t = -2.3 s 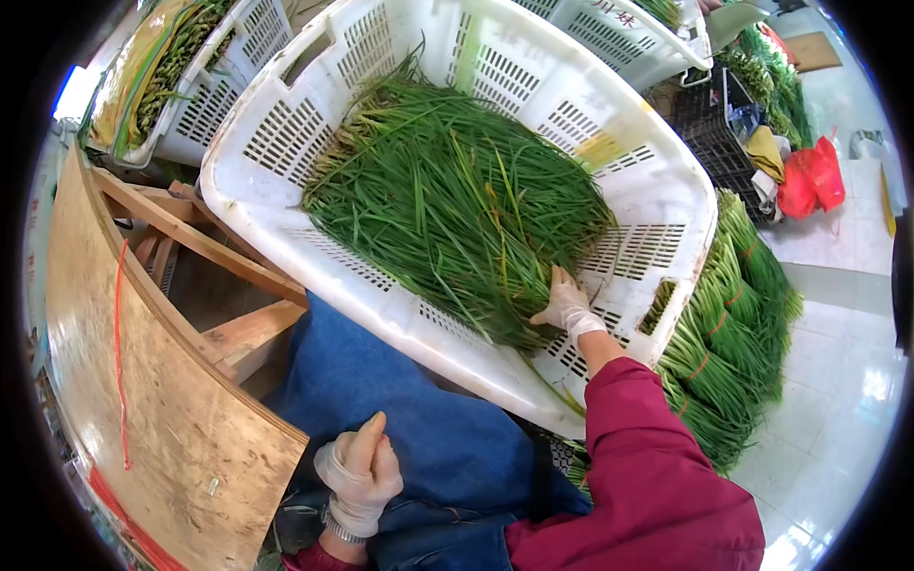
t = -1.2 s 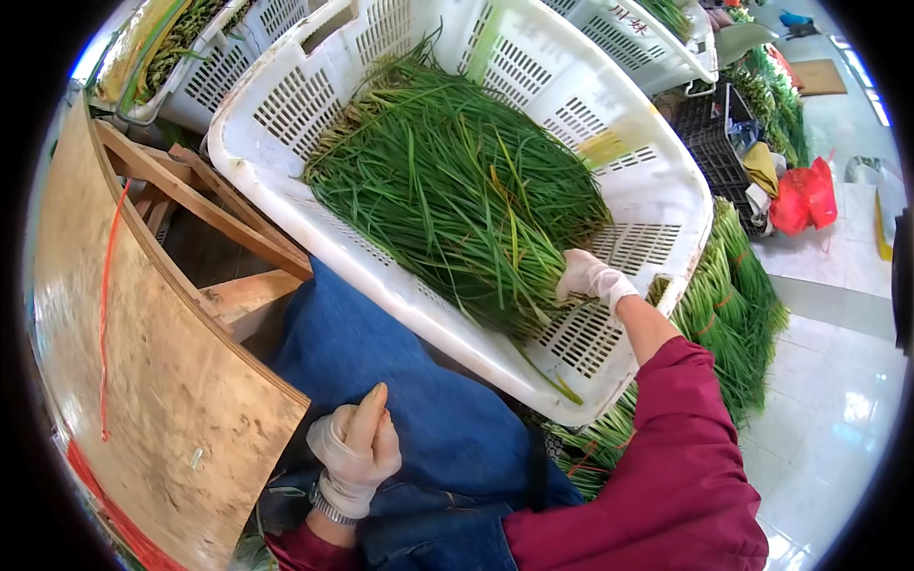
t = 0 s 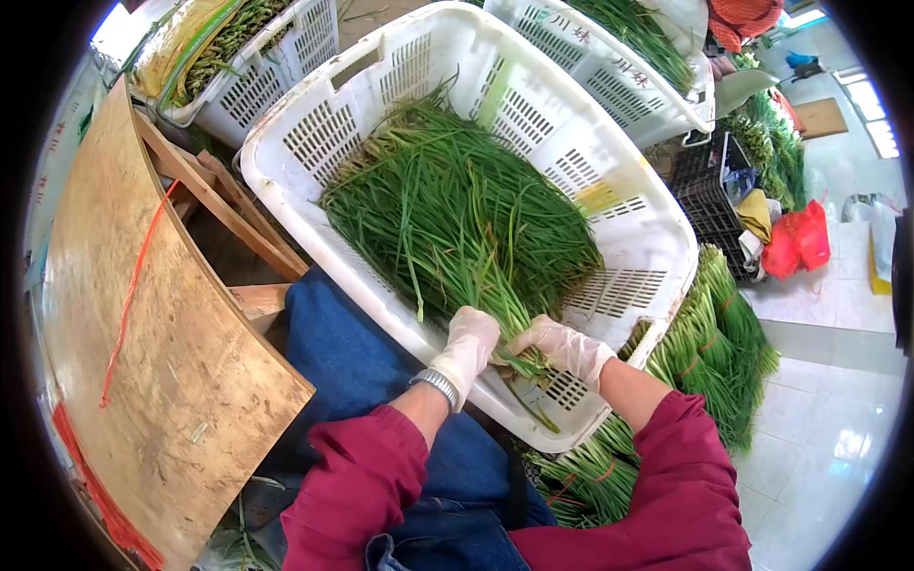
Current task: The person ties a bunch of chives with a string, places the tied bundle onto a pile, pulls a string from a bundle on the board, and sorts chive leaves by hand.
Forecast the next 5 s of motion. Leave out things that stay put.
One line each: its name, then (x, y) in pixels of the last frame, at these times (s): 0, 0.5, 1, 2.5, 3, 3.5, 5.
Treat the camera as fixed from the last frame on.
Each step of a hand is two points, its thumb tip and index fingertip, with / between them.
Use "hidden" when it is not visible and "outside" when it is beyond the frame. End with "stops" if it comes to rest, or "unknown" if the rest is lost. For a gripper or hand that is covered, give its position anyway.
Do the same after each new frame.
large bunch of green chives: (471, 278) (476, 280) (534, 277) (168, 536) (173, 547) (174, 558) (194, 567)
left hand: (481, 346)/(476, 344) (431, 290)/(427, 295) (458, 288)/(467, 285) outside outside outside outside
right hand: (508, 352)/(502, 345) (516, 360)/(520, 352) (587, 427)/(588, 380) outside outside outside outside

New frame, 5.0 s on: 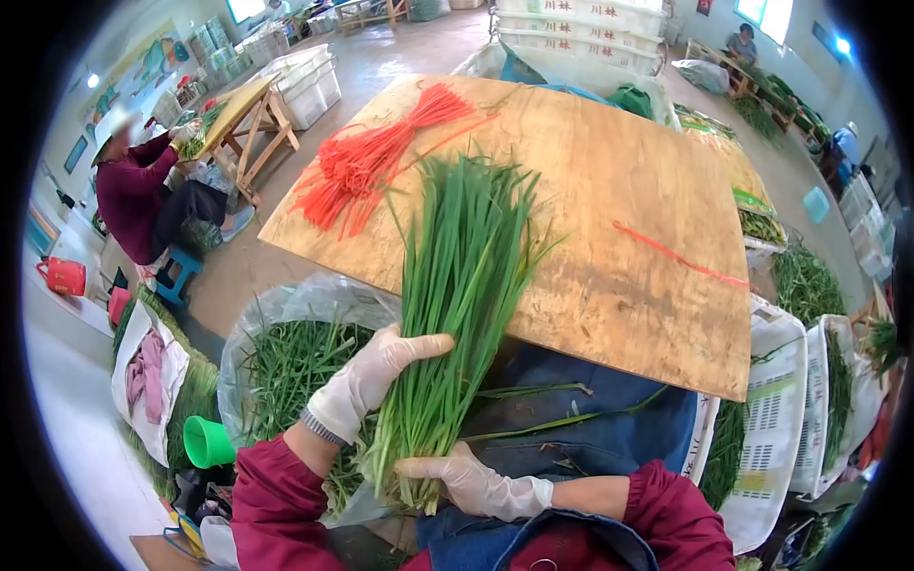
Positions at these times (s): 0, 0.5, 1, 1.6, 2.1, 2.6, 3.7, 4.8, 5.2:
large bunch of green chives: (450, 314) (457, 318) (416, 75) outside outside (505, 58) (485, 100) (478, 96) (459, 104)
left hand: (443, 336)/(453, 330) (448, 364)/(456, 346) (450, 162)/(438, 111) (489, 24)/outside outside (291, 303)/(287, 287) (281, 364)/(259, 357) (405, 313)/(400, 292) (406, 322)/(402, 304)
right hand: (406, 462)/(393, 448) (493, 336)/(476, 335) (399, 56)/(411, 31) outside outside outside outside outside outside

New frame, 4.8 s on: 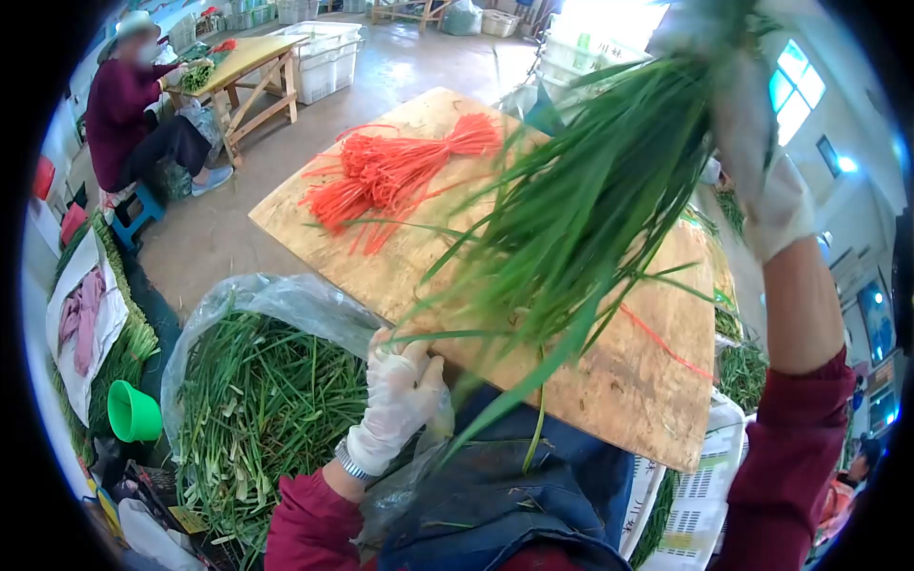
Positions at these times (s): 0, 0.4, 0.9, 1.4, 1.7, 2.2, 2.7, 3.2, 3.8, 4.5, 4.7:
large bunch of green chives: (607, 186) (599, 193) (613, 205) (602, 212) (614, 212) (480, 288) (506, 290) (498, 282) (498, 284) (498, 296) (496, 300)
left hand: (433, 364)/(434, 342) (430, 373)/(433, 355) (424, 391)/(426, 381) (595, 373)/(570, 316) (576, 366)/(575, 338) (316, 468)/(324, 464) (345, 481)/(336, 462) (493, 423)/(481, 422) (288, 472)/(289, 456) (495, 512)/(505, 476) (274, 505)/(267, 484)
right hand: (686, 53)/(663, 46) (725, 53)/(677, 51) (703, 61)/(687, 67) (662, 62)/(667, 74) (692, 51)/(703, 58) (617, 155)/(608, 155) (617, 222)/(618, 221) (603, 203)/(607, 208) (600, 224)/(607, 216) (603, 191)/(602, 195) (603, 198)/(600, 203)

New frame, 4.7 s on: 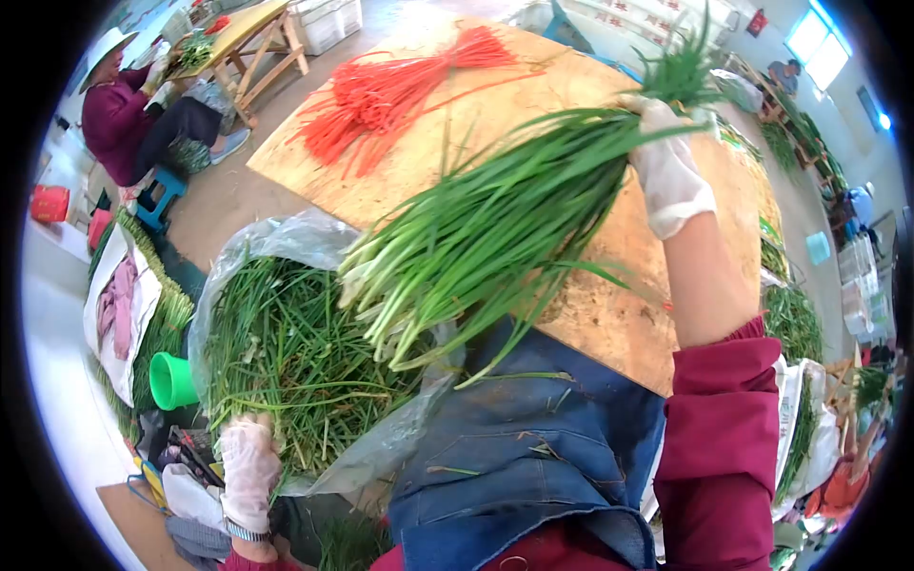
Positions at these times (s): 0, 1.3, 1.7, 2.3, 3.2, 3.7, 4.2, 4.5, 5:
large bunch of green chives: (507, 214) (514, 230) (512, 236) (514, 239) (508, 240) (512, 240) (510, 242) (518, 221) (510, 215)
small handful of chive stalks: hidden hidden hidden hidden (523, 360) (530, 351) (300, 401) (278, 368) (344, 374)
left hand: (279, 447)/(271, 425) (430, 366)/(428, 363) (416, 368)/(419, 366) (442, 377)/(437, 360) (302, 412)/(302, 396) (484, 412)/(477, 395) (273, 446)/(276, 447) (268, 436)/(278, 440) (361, 461)/(355, 460)
right hand: (620, 94)/(617, 100) (658, 151)/(646, 151) (654, 149)/(647, 151) (655, 148)/(650, 146) (653, 153)/(647, 152) (649, 154)/(646, 153) (654, 155)/(642, 153) (631, 114)/(629, 127) (356, 430)/(366, 420)

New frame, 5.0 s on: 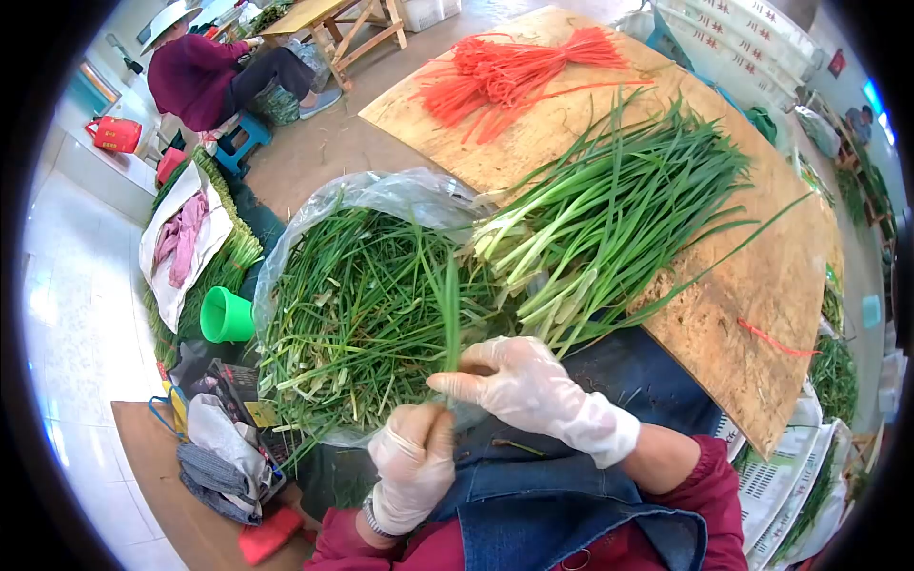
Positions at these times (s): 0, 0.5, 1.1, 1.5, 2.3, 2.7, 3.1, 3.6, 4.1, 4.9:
small handful of chive stalks: (451, 321) (515, 328) (759, 326) (716, 335) (720, 341) (801, 312) (751, 275) (704, 295) (683, 294) (736, 296)
left hand: (447, 412)/(442, 410) (372, 381)/(365, 362) (568, 369)/(571, 343) (651, 399)/(657, 381) (459, 356)/(459, 353) (625, 292)/(613, 282) (330, 332)/(324, 323) (581, 326)/(573, 313) (599, 372)/(600, 371) (378, 320)/(380, 321)
right hand: (451, 380)/(459, 373) (515, 345)/(504, 364) (753, 345)/(728, 336) (689, 362)/(666, 368) (718, 361)/(693, 361) (806, 335)/(781, 328) (748, 287)/(726, 290) (674, 321)/(659, 320) (642, 321)/(632, 321) (724, 303)/(703, 301)

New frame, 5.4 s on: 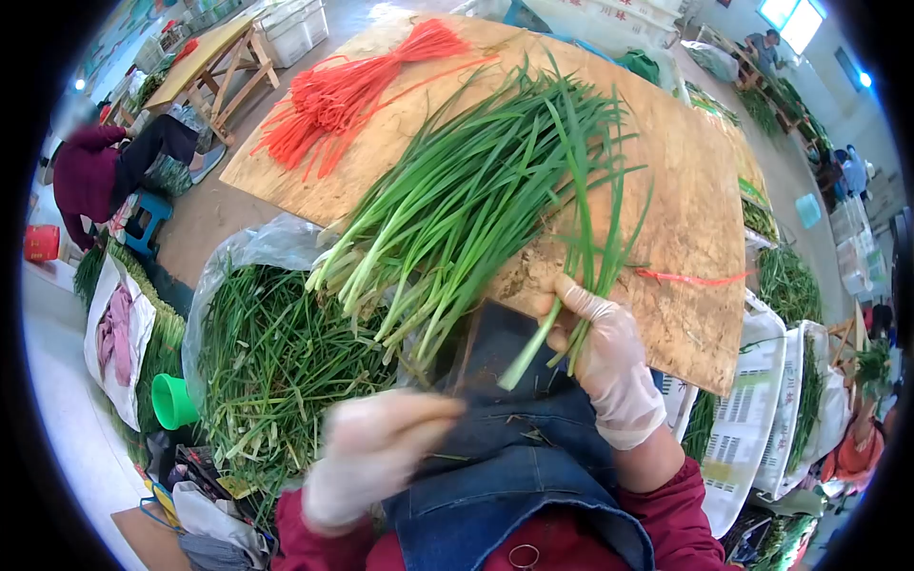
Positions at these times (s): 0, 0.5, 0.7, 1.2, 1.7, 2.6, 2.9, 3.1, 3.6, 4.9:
small handful of chive stalks: (593, 257) (574, 265) (562, 272) (591, 254) (574, 279) (688, 309) (695, 274) (677, 282) (639, 272) (557, 279)
few loose chive stalks: hidden hidden hidden (460, 268) (520, 250) (509, 147) outside (468, 15) (472, 255) hidden
left hand: (438, 422)/(444, 402) (392, 368)/(398, 346) (449, 327)/(455, 294) (453, 260)/(451, 258) (544, 277)/(537, 281) (524, 26)/(520, 12) unknown
right hand: (567, 278)/(548, 284) (557, 281)/(537, 293) (535, 290)/(523, 300) (563, 279)/(548, 282) (525, 328)/(527, 317) (662, 397)/(665, 377) (674, 344)/(676, 334) (654, 339)/(656, 328) (608, 312)/(599, 321) (525, 335)/(530, 348)

